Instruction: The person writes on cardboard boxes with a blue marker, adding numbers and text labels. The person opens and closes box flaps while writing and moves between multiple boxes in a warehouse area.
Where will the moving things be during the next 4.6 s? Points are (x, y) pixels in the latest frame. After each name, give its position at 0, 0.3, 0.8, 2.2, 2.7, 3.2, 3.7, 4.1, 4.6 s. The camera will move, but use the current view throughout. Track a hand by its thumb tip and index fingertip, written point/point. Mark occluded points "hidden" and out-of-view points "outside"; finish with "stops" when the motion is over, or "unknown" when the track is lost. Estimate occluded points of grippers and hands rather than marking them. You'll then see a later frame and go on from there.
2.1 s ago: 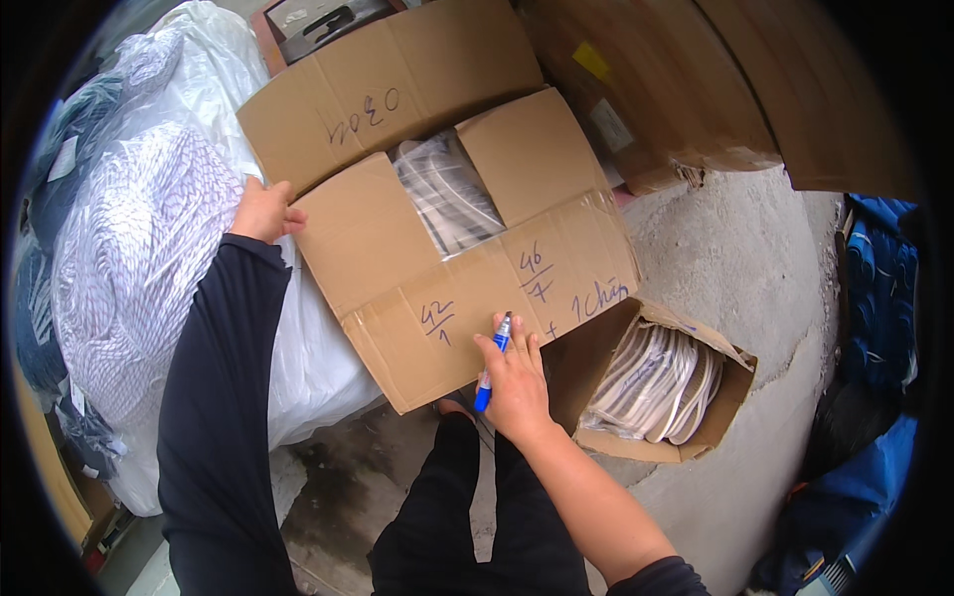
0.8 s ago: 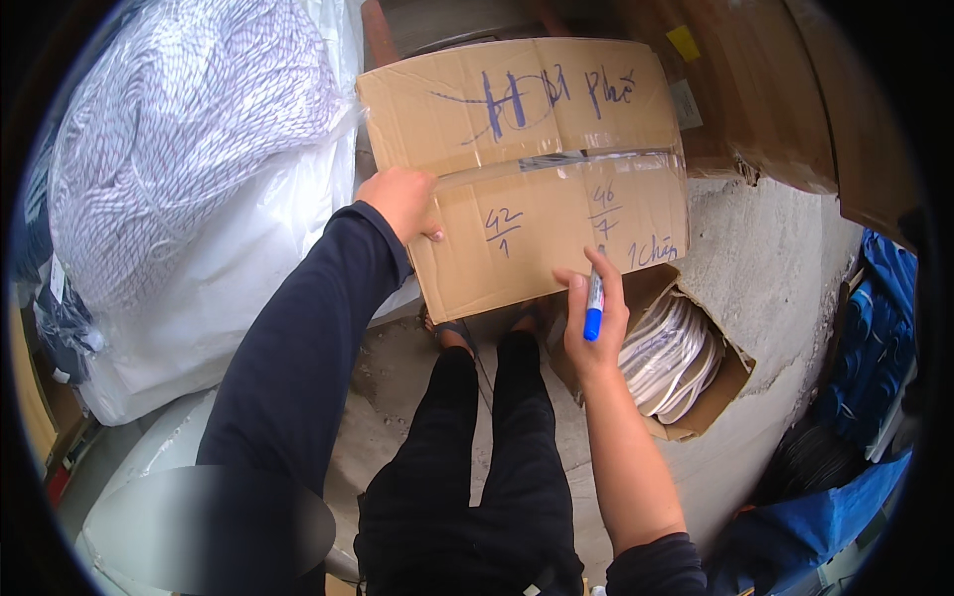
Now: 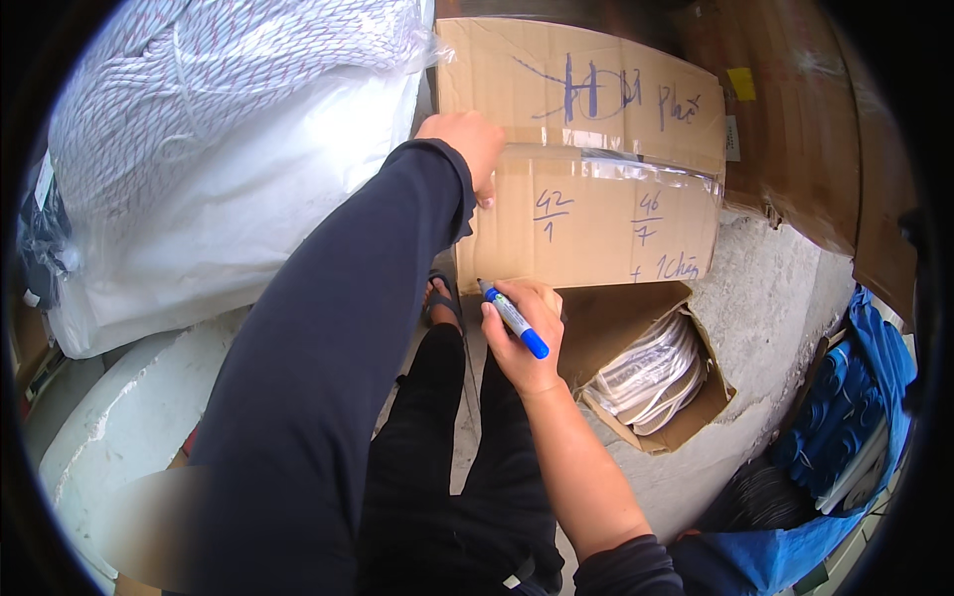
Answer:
blue marker: (516, 322) (515, 311) (531, 320) (584, 299) (592, 300) (604, 328) (598, 344) (720, 269) (709, 219)
left hand: (480, 203)/(471, 163) (480, 204)/(473, 163) (482, 202)/(474, 161) (478, 199)/(473, 161) (478, 201)/(469, 162) (472, 201)/(461, 161) (466, 193)/(455, 153) (482, 186)/(450, 167) (486, 188)/(452, 169)
right hand: (489, 307)/(503, 287) (488, 299)/(499, 282) (501, 302)/(508, 288) (556, 281)/(565, 271) (564, 281)/(572, 272) (582, 310)/(590, 299) (583, 329)/(597, 308) (702, 250)/(708, 241) (688, 204)/(691, 191)

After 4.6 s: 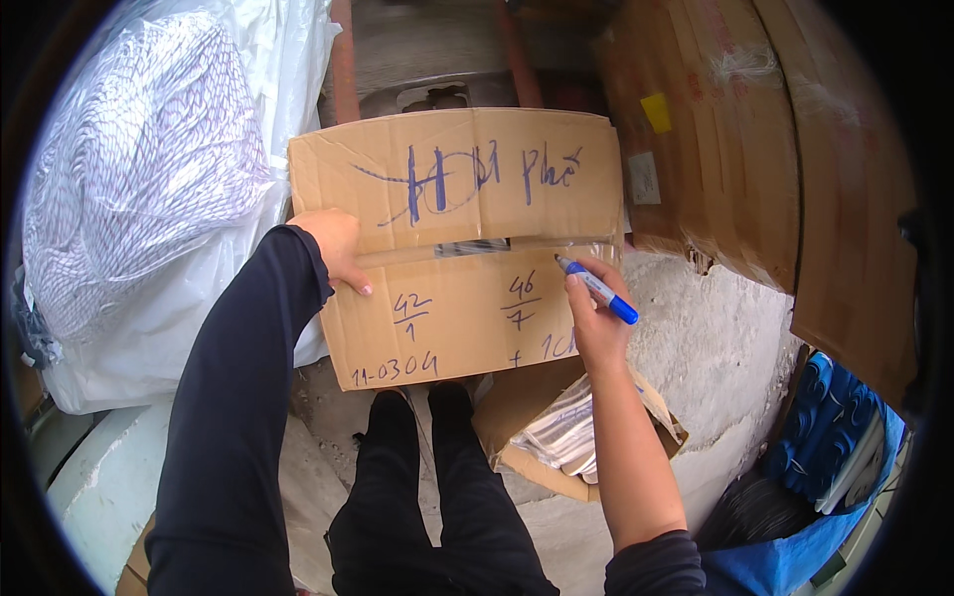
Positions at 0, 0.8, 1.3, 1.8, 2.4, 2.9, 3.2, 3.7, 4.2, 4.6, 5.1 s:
blue marker: (599, 291) (509, 181) (444, 209) (646, 260) (602, 296) (613, 306) (607, 305) (636, 301) (637, 310) (641, 305) (642, 299)
right hand: (570, 278)/(579, 261) (486, 176)/(495, 157) (423, 207)/(430, 186) (613, 243)/(621, 232) (579, 292)/(589, 274) (588, 296)/(596, 281) (583, 299)/(592, 284) (608, 293)/(616, 278) (605, 296)/(616, 280) (611, 293)/(621, 276) (613, 289)/(622, 274)

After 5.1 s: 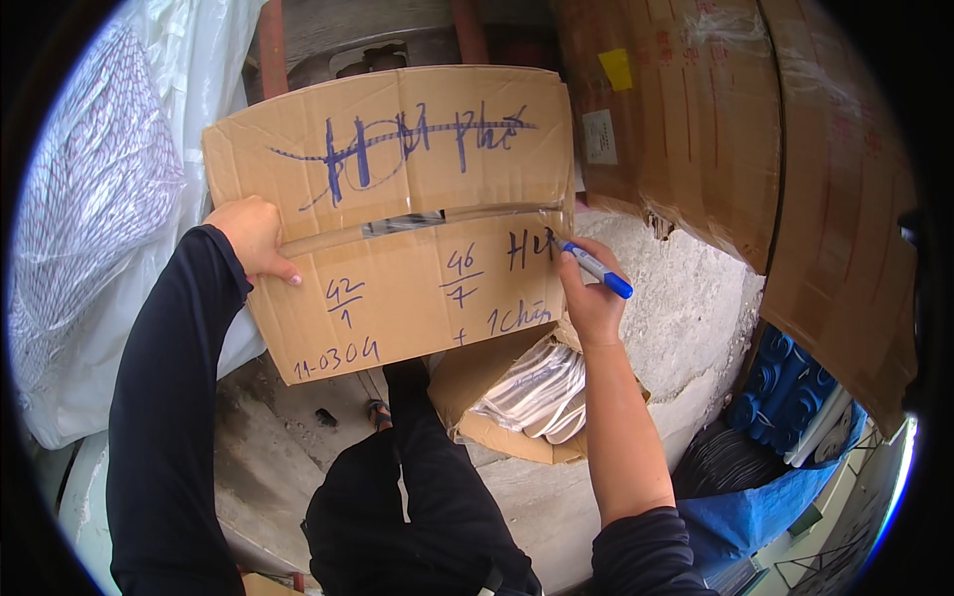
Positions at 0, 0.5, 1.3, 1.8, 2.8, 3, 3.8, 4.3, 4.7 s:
blue marker: (596, 268) (565, 349) (403, 475) (360, 507) (442, 461) (566, 396) (575, 318) (390, 492) (450, 531)
blue marker cap: hidden hidden hidden (314, 457) (296, 360) hidden hidden hidden (265, 452)
left hand: (290, 277)/(254, 268) (288, 277)/(255, 266) (285, 246)/(247, 245) (316, 461)/(324, 451) (314, 358)/(309, 358) (322, 299)/(305, 324) (294, 298)/(287, 334) (295, 278)/(284, 312) (272, 459)/(263, 438)
right hand: (563, 257)/(573, 242) (531, 337)/(542, 321) (390, 467)/(401, 445) (346, 499)/(355, 479) (419, 451)/(427, 440) (544, 382)/(553, 369) (548, 310)/(558, 300) (376, 496)/(378, 486) (433, 525)/(437, 519)

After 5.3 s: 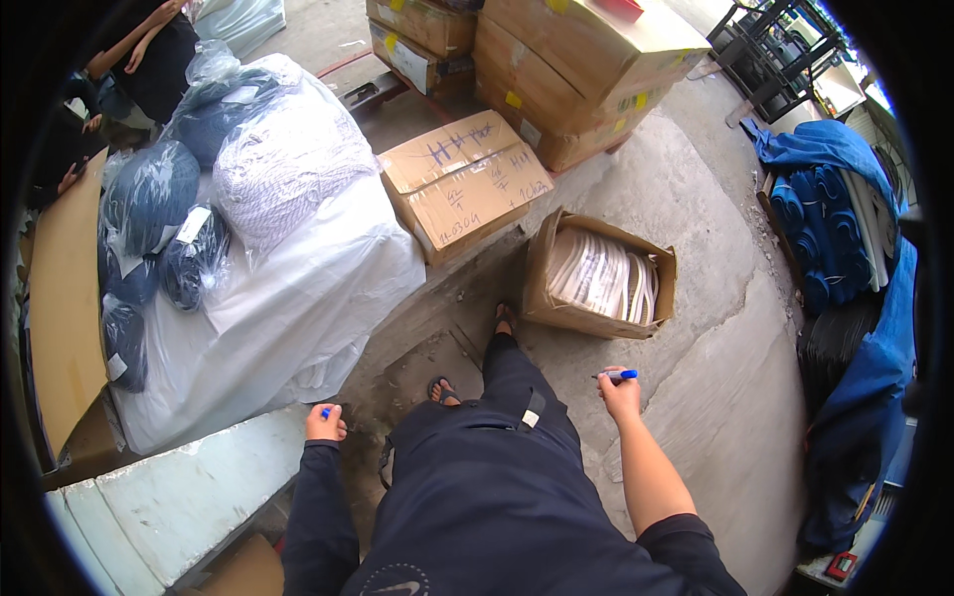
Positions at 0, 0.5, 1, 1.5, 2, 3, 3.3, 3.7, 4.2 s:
blue marker: (617, 374) (625, 370) (624, 398) (620, 421) (626, 425) (648, 475) (670, 469) (647, 469) (621, 477)
blue marker cap: (325, 413) (337, 424) (359, 404) (349, 404) (380, 401) (455, 390) (485, 423) (437, 404) (451, 381)
left hand: (338, 407)/(335, 408) (347, 419)/(343, 418) (369, 405)/(365, 401) (364, 403)/(352, 413) (371, 412)/(371, 417) (468, 394)/(461, 398) (499, 425)/(484, 427) (450, 409)/(446, 411) (464, 386)/(455, 386)
right hand: (600, 377)/(603, 374) (611, 371)/(614, 368) (610, 398)/(613, 396) (606, 419)/(610, 418) (615, 423)/(619, 411) (640, 467)/(637, 468) (662, 463)/(658, 465) (638, 463)/(637, 464) (610, 473)/(613, 468)

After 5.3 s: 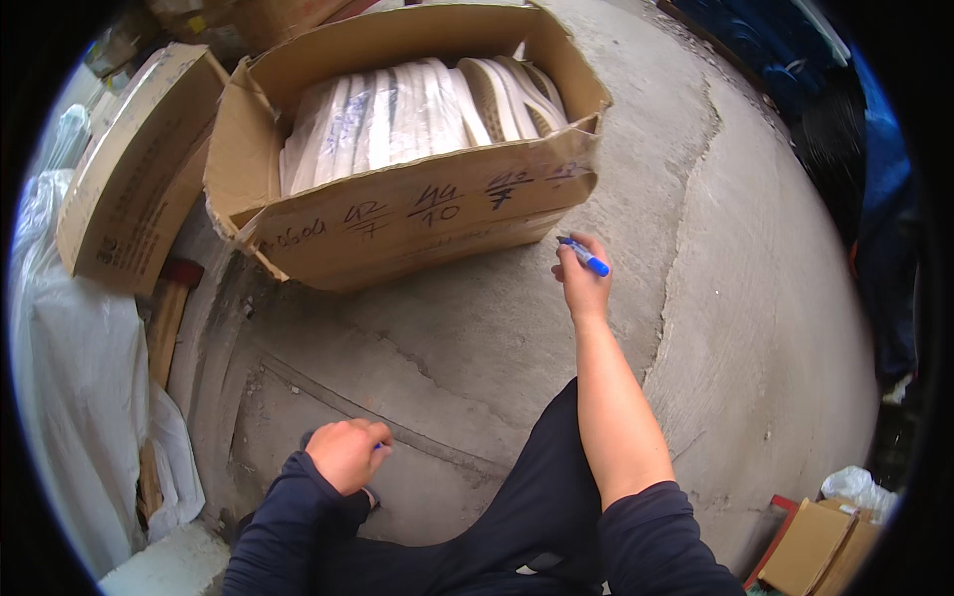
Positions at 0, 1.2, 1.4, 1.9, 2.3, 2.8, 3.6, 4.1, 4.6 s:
blue marker: (586, 258) (577, 237) (480, 272) (346, 311) (328, 308) (327, 302) (338, 299) (346, 298) (353, 298)
blue marker cap: (379, 446) (374, 465) hidden hidden hidden hidden hidden hidden hidden
left hand: (388, 450)/(384, 443) (394, 473)/(370, 472) (424, 485)/(399, 479) (469, 525)/(448, 507) (458, 535)/(434, 517) (454, 536)/(430, 518) (456, 536)/(431, 517) (454, 532)/(430, 516) (456, 528)/(432, 513)
right hand: (563, 243)/(567, 237) (556, 224)/(564, 210) (455, 273)/(454, 253) (328, 311)/(322, 283) (313, 304)/(303, 277) (313, 300)/(303, 274) (322, 293)/(314, 269) (333, 293)/(323, 268) (339, 291)/(328, 268)

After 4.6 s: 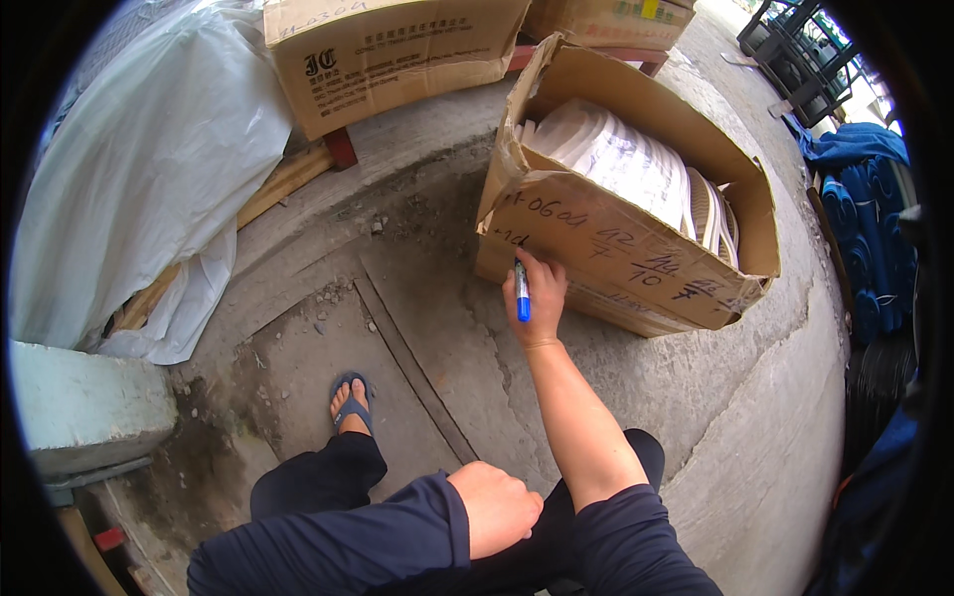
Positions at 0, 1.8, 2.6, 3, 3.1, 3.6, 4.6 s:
blue marker: (522, 289) (539, 292) (607, 363) (601, 376) (598, 378) (652, 426) (565, 472)
blue marker cap: hidden hidden (522, 392) (542, 391) (547, 390) (604, 434) hidden
left hand: (526, 535)/(508, 512) (526, 532)/(509, 509) (535, 413)/(528, 381) (548, 409)/(542, 384) (556, 408)/(551, 383) (638, 449)/(600, 426) (322, 389)/(317, 400)
right hand: (511, 275)/(520, 251) (528, 277)/(537, 251) (608, 355)/(586, 352) (598, 368)/(578, 370) (596, 372)/(577, 372) (642, 439)/(607, 427) (525, 514)/(560, 475)

